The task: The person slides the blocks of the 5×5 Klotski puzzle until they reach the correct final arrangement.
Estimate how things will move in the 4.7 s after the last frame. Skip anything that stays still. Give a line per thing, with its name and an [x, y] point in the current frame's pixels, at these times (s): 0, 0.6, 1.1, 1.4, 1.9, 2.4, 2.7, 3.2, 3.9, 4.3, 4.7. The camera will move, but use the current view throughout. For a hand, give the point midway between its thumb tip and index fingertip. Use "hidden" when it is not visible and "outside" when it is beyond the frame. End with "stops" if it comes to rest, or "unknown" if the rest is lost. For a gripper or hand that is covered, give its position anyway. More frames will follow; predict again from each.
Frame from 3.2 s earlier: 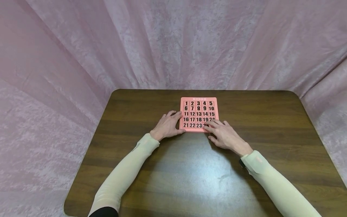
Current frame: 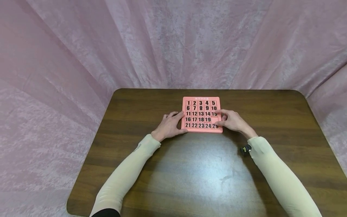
right hand: [213, 117] [213, 118] [214, 120] [211, 116] [203, 118] [203, 117] [205, 117] [208, 117] [201, 118] [200, 118] [205, 121]

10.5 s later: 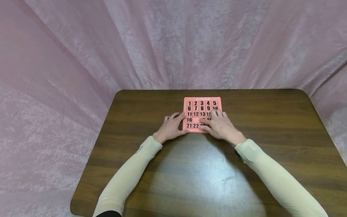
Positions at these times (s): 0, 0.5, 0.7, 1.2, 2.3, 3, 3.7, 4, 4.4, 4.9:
right hand: [198, 123] [195, 118] [195, 117] [195, 122] [193, 112] [194, 117] [195, 112] [193, 112] [196, 107] [198, 107]

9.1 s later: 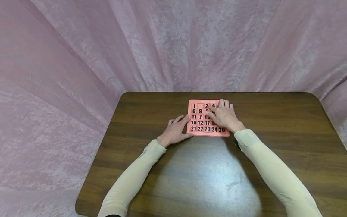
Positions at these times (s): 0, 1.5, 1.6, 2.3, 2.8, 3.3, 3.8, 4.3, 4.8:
right hand: [205, 108] [191, 110] [190, 110] [194, 110] [197, 110] [192, 115] stops

